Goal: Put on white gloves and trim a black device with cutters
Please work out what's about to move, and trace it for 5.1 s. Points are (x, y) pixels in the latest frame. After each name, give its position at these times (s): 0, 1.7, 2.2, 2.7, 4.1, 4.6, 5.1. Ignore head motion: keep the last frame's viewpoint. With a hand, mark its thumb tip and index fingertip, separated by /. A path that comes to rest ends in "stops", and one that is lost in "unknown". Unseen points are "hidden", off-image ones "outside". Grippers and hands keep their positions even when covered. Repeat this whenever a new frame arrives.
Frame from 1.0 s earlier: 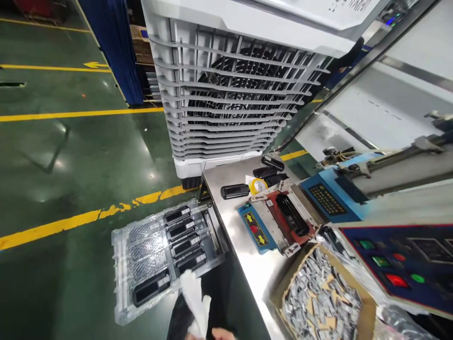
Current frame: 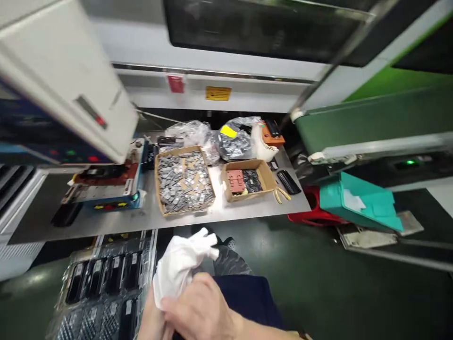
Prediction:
white gloves: (178, 263) (336, 151) (344, 177) (350, 183) (305, 181) (309, 174) (311, 176)
left hand: (171, 273)/(183, 272) (343, 143)/(326, 154) (374, 172)/(348, 180) unknown
right hand: (174, 321)/(159, 303) (349, 135)/(337, 147) (333, 171)/(323, 176) (346, 169)/(341, 169) (331, 171)/(333, 181) (331, 173)/(328, 183) (322, 184)/(316, 185)

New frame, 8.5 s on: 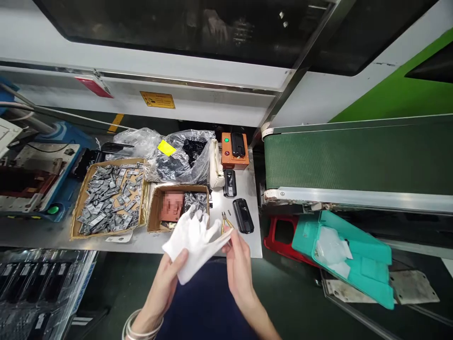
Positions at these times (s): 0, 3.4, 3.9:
white gloves: (195, 244) hidden outside
left hand: (182, 241)/(184, 227) outside/(55, 281) outside
right hand: (237, 231)/(226, 227) outside unknown

